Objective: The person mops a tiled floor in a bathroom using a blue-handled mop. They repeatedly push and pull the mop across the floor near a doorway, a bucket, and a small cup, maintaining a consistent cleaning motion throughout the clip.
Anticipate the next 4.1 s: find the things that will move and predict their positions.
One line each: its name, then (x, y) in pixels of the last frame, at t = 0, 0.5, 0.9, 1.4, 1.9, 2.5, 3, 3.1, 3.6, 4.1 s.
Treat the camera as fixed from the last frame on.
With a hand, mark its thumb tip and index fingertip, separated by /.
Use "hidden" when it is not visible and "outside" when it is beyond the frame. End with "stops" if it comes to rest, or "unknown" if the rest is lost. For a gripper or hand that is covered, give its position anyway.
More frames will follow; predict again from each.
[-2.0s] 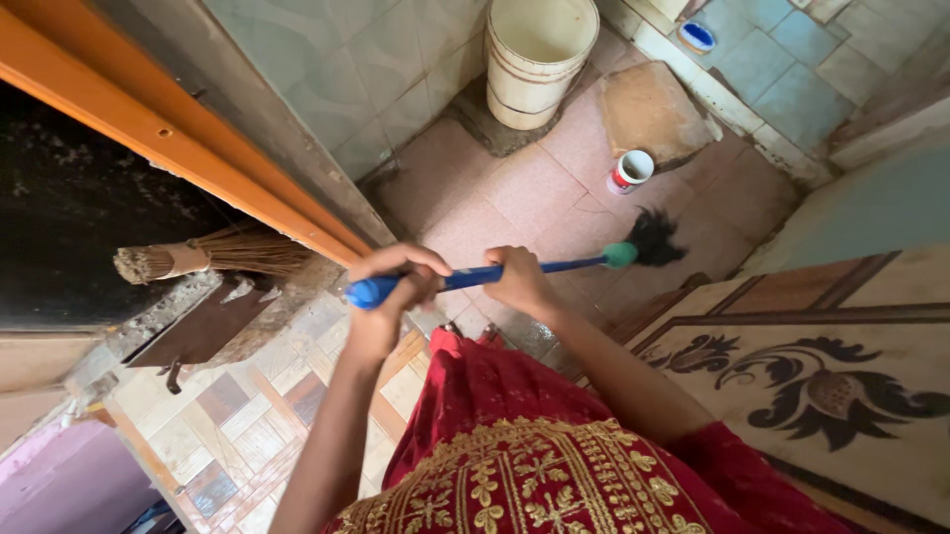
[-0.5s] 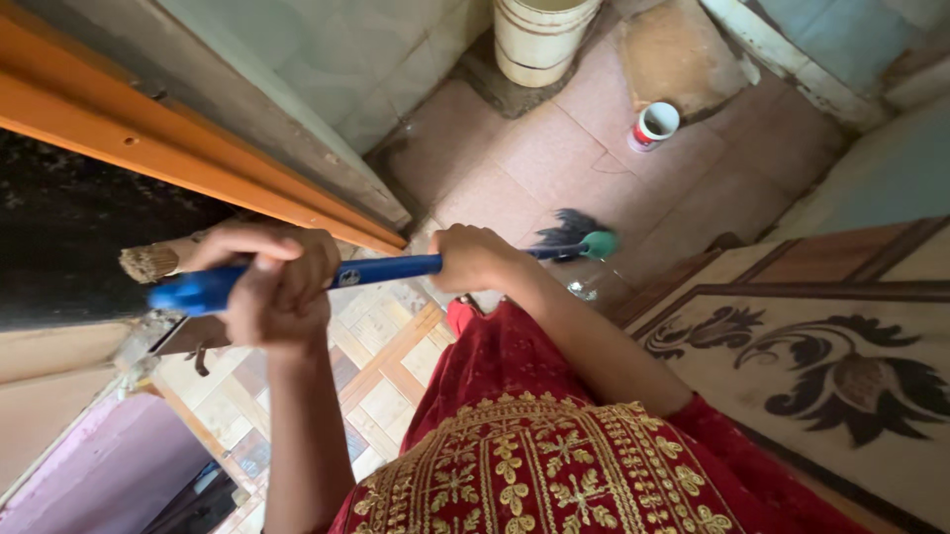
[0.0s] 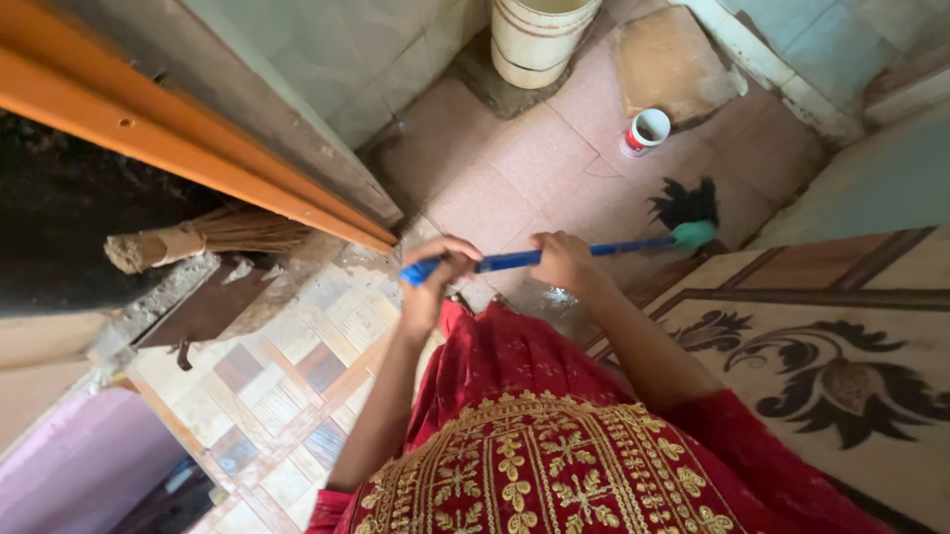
blue-handled mop: (597, 249) (452, 251) (371, 290) (394, 276) (444, 273) (513, 254) (429, 248) (430, 241) (430, 354) (410, 272)
left hand: (461, 262)/(477, 257) (413, 329)/(462, 317) (402, 288)/(436, 263) (181, 121)/(221, 102) (306, 255)/(318, 253) (407, 250)/(425, 237) (404, 338)/(451, 325) (437, 353)/(489, 334) (435, 371)/(481, 362) (216, 213)/(233, 200)
right hand: (537, 260)/(537, 256) (422, 256)/(433, 251) (377, 258)/(390, 250) (381, 286)/(402, 295) (444, 291)/(453, 287) (515, 257)/(516, 257) (412, 239)/(423, 236) (409, 229)/(418, 231) (388, 282)/(390, 276) (417, 273)/(422, 273)

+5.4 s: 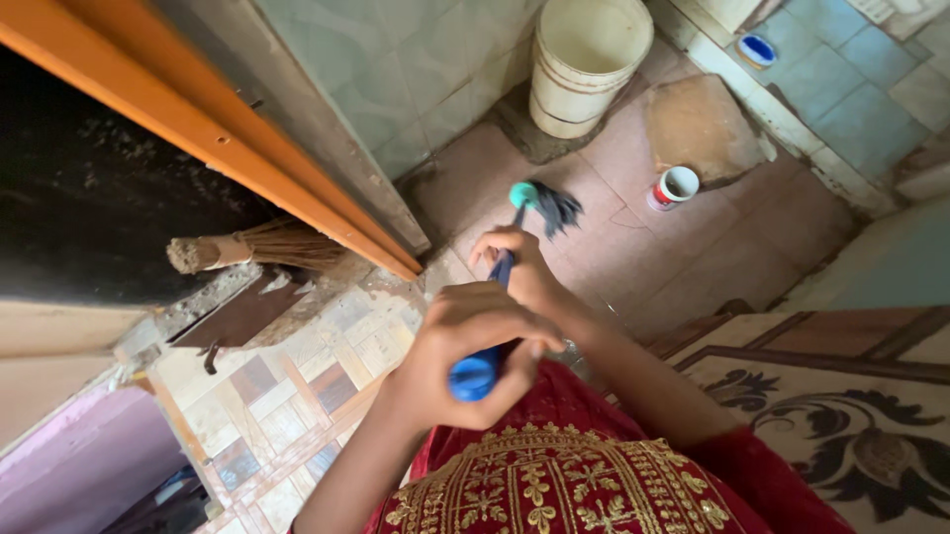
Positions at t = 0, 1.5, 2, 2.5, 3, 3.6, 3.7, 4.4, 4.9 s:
blue-handled mop: (506, 263) (511, 275) (613, 309) (523, 286) (446, 291) (444, 285) (473, 279) (613, 296) (521, 273)
left hand: (522, 352)/(549, 348) (420, 244)/(435, 224) (560, 335)/(564, 281) (302, 369)/(341, 141) (361, 300)/(249, 149) (199, 238)/(131, 145) (266, 238)/(257, 167) (560, 306)/(568, 296) (414, 274)/(477, 266)
right hand: (485, 260)/(479, 263) (513, 278)/(519, 280) (614, 310)/(615, 279) (496, 283)/(498, 216) (440, 302)/(444, 282) (463, 293)/(462, 291) (491, 288)/(487, 280) (611, 299)/(619, 260) (489, 251)/(491, 262)

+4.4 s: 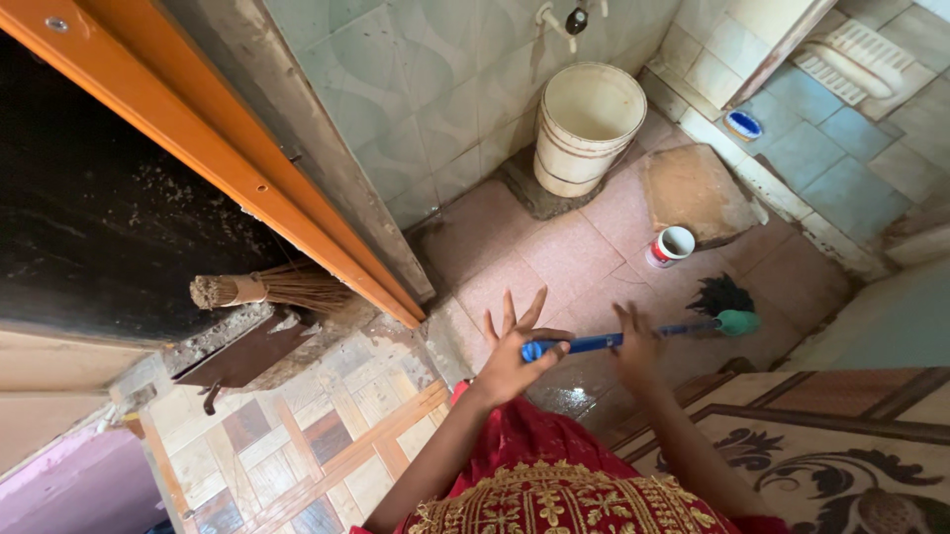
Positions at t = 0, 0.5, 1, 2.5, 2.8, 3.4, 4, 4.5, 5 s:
blue-handled mop: (612, 341) (525, 311) (447, 317) (544, 331) (514, 333) (427, 295) (488, 331) (600, 358) (522, 320)
left hand: (560, 348)/(568, 339) (436, 303)/(490, 300) (280, 240)/(284, 144) (342, 368)/(502, 388) outside (358, 330)/(391, 263) (368, 309)/(390, 286) (540, 372)/(547, 334) (415, 407)/(511, 331)
right hand: (610, 345)/(618, 307) (494, 290)/(496, 302) (427, 326)/(431, 326) (501, 332)/(526, 311) (473, 334)/(485, 333) (406, 290)/(410, 292) (488, 330)/(494, 321) (585, 352)/(596, 347) (483, 332)/(500, 330)

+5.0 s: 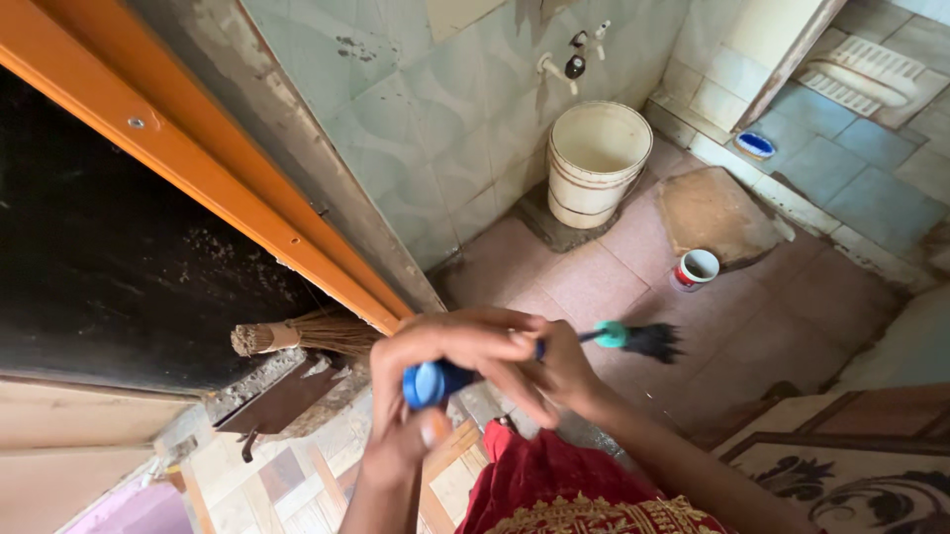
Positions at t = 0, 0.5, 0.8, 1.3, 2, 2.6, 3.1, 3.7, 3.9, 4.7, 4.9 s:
blue-handled mop: (540, 347) (523, 401) (461, 355) (519, 350) (685, 366) (667, 339) (617, 335) (630, 343) (590, 363) (591, 374) (642, 349)
left hand: (438, 422)/(523, 351) (576, 381)/(614, 356) (437, 334)/(439, 271) (420, 311)/(445, 302) (591, 378)/(621, 372) (604, 365)/(683, 331) (511, 366)/(532, 352) (510, 378)/(525, 353) (443, 355)/(474, 320) (426, 363)/(446, 376) (506, 357)/(525, 342)
right hand: (507, 364)/(523, 361) (478, 373)/(483, 368) (433, 361)/(446, 365) (516, 351)/(523, 351) (618, 372)/(626, 372) (533, 362)/(546, 353) (534, 353)/(543, 353) (549, 362)/(554, 362) (505, 386)/(511, 380) (512, 395)/(517, 391) (571, 366)/(573, 359)

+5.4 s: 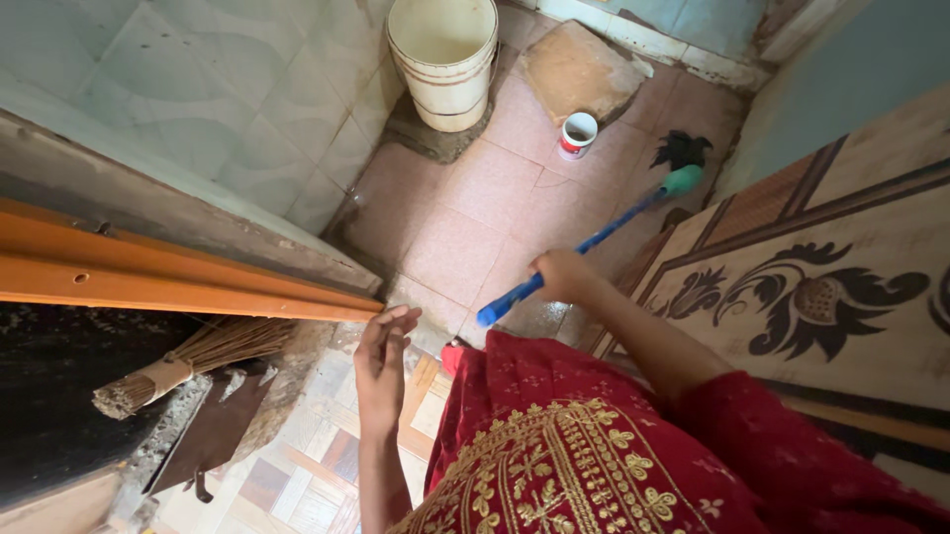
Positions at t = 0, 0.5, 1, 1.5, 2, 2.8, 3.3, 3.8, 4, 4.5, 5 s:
blue-handled mop: (588, 245) (486, 309) (423, 355) (483, 295) (561, 244) (424, 362) (462, 337) (503, 251) (477, 215) (424, 260) (483, 322)
left hand: (398, 331)/(408, 310) (336, 473)/(396, 454) outside (363, 442)/(387, 437) (510, 333)/(524, 313) (241, 464)/(365, 448) (448, 528)/(425, 513) (574, 367)/(549, 361) (495, 291)/(491, 282) (378, 316)/(388, 325) (508, 470)/(474, 462)
right hand: (535, 290)/(536, 281) (401, 388)/(381, 383) (352, 464)/(384, 451) (435, 361)/(440, 355) (525, 299)/(528, 281) (408, 355)/(427, 347) (449, 302)/(471, 314) (487, 244)/(500, 249) (459, 210)/(473, 210) (418, 248)/(427, 250) (470, 305)/(482, 301)

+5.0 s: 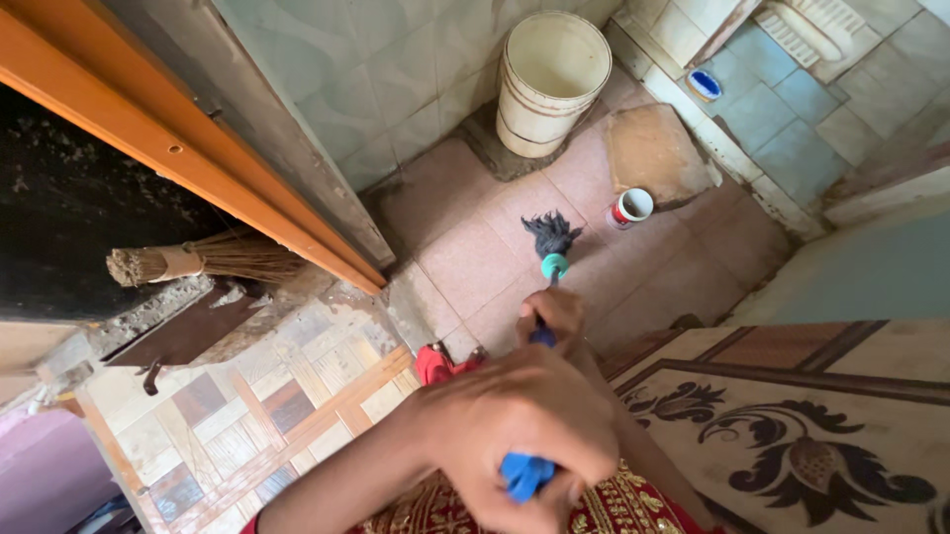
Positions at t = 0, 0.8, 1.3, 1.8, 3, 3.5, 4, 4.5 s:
blue-handled mop: (543, 332) (549, 283) (562, 307) (565, 270) (545, 273) (545, 295) (573, 289) (581, 271)
left hand: (559, 482)/(525, 461) (553, 375)/(536, 368) (578, 434)/(543, 422) (565, 343)/(555, 339) (524, 340)/(541, 341) (551, 420)/(569, 429) (562, 383)/(561, 380) (566, 355)/(570, 354)
right hand: (514, 310)/(526, 311) (525, 280)/(541, 282) (542, 286)/(556, 296) (546, 261)/(559, 266) (528, 267)/(538, 267) (513, 286)/(538, 297) (554, 276)/(564, 278) (548, 260)/(564, 266)

